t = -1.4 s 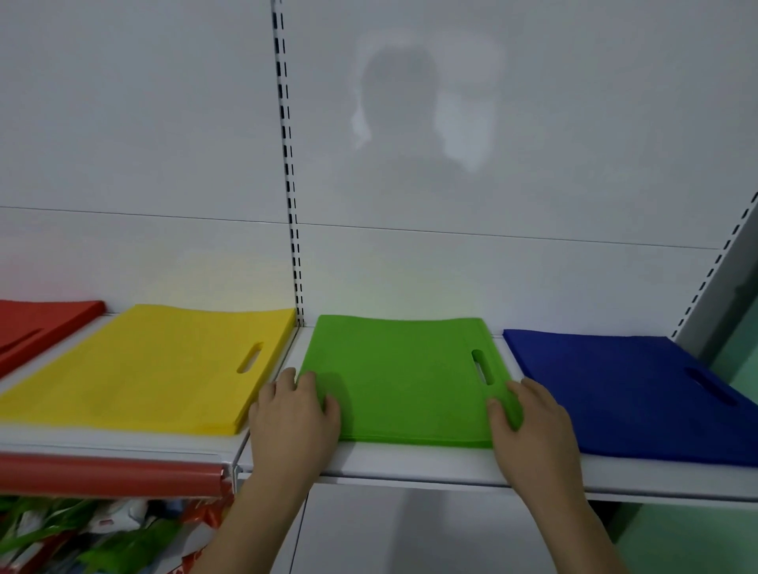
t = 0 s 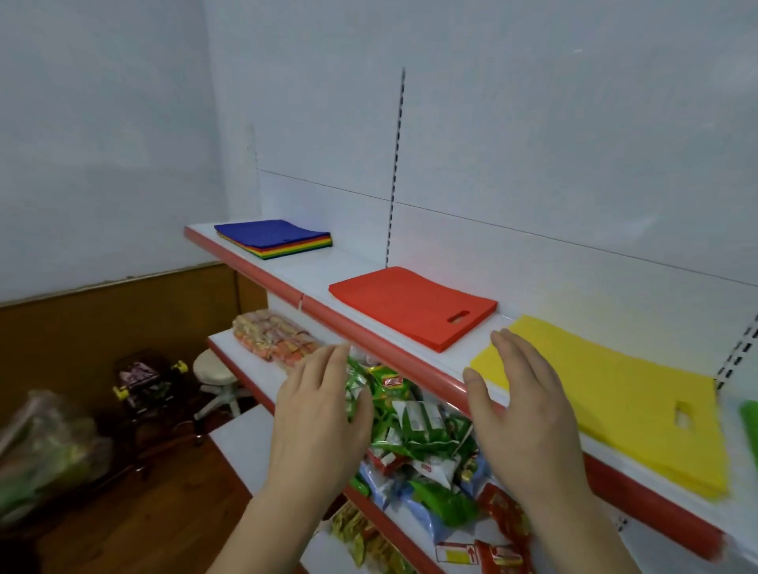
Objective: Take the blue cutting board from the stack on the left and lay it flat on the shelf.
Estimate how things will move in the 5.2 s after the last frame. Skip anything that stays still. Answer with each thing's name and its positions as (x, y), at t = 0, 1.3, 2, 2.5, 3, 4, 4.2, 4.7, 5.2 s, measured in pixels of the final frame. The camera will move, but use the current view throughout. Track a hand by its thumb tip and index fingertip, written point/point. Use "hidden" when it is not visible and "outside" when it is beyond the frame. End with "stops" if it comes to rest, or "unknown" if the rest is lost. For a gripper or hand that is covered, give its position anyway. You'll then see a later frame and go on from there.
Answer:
blue flat bag with handle slot (cutting board): (271, 233) (271, 233) (271, 233) (267, 237) (267, 234) (267, 209) (269, 209) (260, 215) (243, 274)
left hand: (368, 386)/(349, 339) (189, 240)/(185, 224) (232, 227)/(232, 217) (248, 227)/(246, 230) (243, 227)/(245, 232) (240, 212)/(246, 198) (244, 214)/(249, 199) (238, 218)/(243, 198) (241, 269)/(253, 244)
right hand: (471, 374)/(494, 333) (236, 237)/(255, 222) (267, 225)/(287, 217) (272, 237)/(285, 246) (279, 240)/(279, 244) (261, 229)/(270, 219) (257, 234)/(267, 222) (236, 250)/(245, 238) (170, 337)/(176, 323)

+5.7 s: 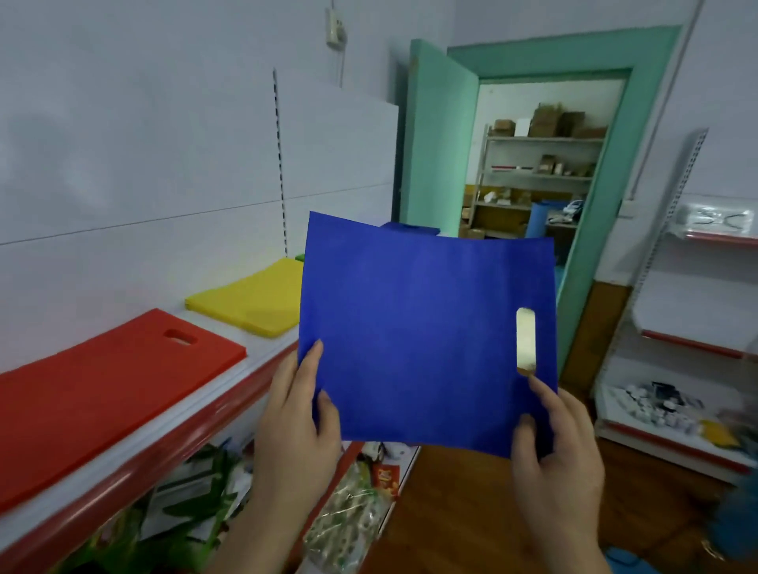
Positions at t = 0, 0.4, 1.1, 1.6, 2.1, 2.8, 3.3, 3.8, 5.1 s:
blue flat bag with handle slot (cutting board): (426, 340) (484, 287) (501, 242) (472, 216) (438, 207) (420, 223) (417, 225) (420, 222) (440, 216)
left hand: (327, 386)/(318, 337) (409, 314)/(407, 281) (452, 266)/(450, 243) (437, 239)/(433, 223) (414, 228)/(406, 214) (401, 249)/(392, 241) (398, 249)/(399, 250) (399, 246)/(401, 248) (444, 268)/(434, 260)
right hand: (521, 413)/(529, 374) (546, 346)/(559, 318) (540, 278)/(543, 261) (506, 240)/(507, 226) (462, 224)/(460, 215) (429, 228)/(424, 224) (426, 230)/(422, 229) (426, 230)/(427, 232) (430, 239)/(417, 233)

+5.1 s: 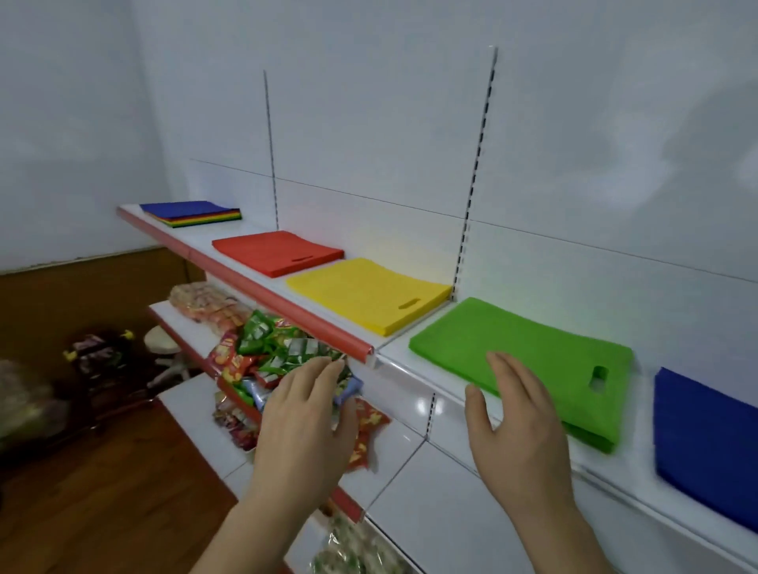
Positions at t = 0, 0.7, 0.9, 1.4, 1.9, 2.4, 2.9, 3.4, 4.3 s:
blue flat bag with handle slot (cutting board): (189, 209) (189, 209) (189, 209) (189, 209) (189, 209) (189, 209) (189, 209) (185, 211) (178, 188)
left hand: (352, 399)/(342, 360) (160, 313)/(153, 288) (137, 283)/(127, 261) (85, 253)/(78, 238) (92, 225)/(90, 214) (128, 205)/(131, 196) (158, 208)/(158, 204) (162, 201)/(158, 203) (149, 191)/(154, 184)
right hand: (476, 386)/(490, 357) (235, 293)/(253, 275) (204, 264)/(221, 249) (131, 239)/(148, 227) (136, 219)/(149, 209) (168, 207)/(179, 201) (179, 209)/(193, 208) (187, 214)/(189, 217) (169, 199)/(176, 188)

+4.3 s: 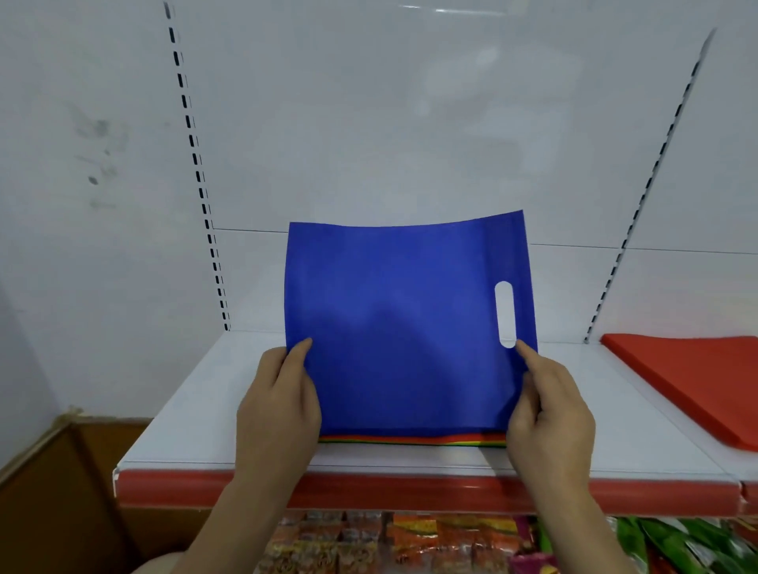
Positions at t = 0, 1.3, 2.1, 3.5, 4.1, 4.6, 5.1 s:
blue flat bag with handle slot (cutting board): (410, 329) outside outside outside outside outside outside
left hand: (301, 373)/(303, 342) outside outside outside outside outside outside
right hand: (532, 383)/(522, 344) outside unknown

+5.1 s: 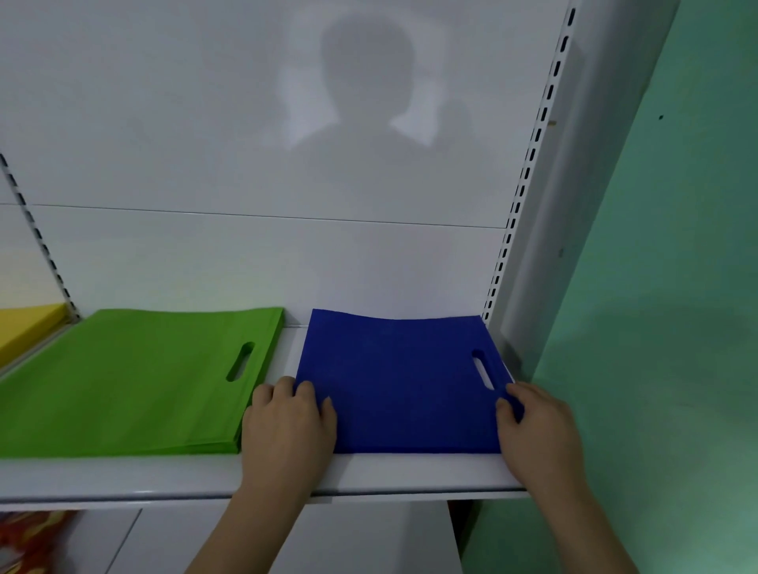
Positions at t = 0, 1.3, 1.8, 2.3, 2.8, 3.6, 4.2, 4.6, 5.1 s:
blue flat bag with handle slot (cutting board): (405, 383) (408, 360) stops
left hand: (322, 406)/(309, 414) (214, 486)/(182, 441) outside unknown
right hand: (504, 402)/(509, 388) (385, 400)/(395, 355) (33, 535)/(68, 434) outside outside unknown

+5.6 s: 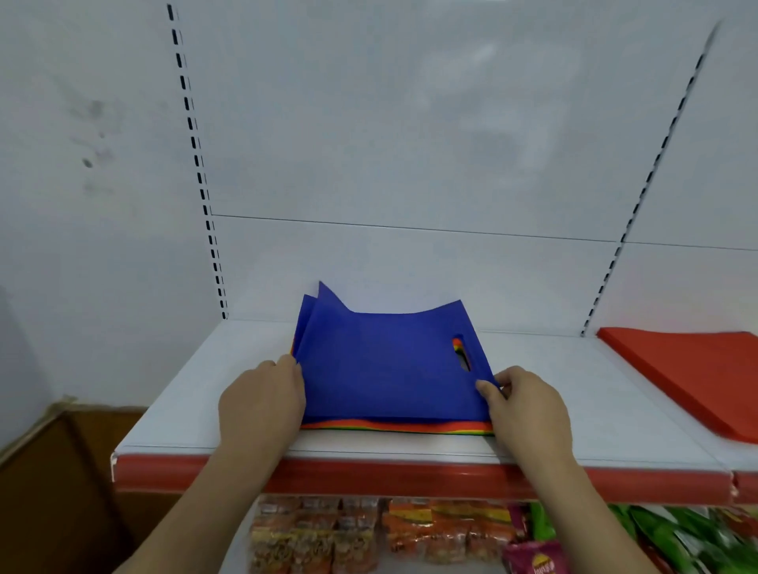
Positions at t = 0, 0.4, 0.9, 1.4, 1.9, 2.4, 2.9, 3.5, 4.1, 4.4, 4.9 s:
blue flat bag with handle slot (cutting board): (391, 363) (405, 336) (458, 318) (584, 340) outside outside outside outside outside outside outside
left hand: (287, 378)/(283, 396) (297, 363)/(291, 323) (364, 364)/(356, 331) (467, 378)/(466, 340) outside outside outside outside outside outside outside
right hand: (482, 376)/(492, 388) (513, 359)/(508, 355) (570, 379)/(574, 351) (720, 447)/(745, 408) outside outside unknown

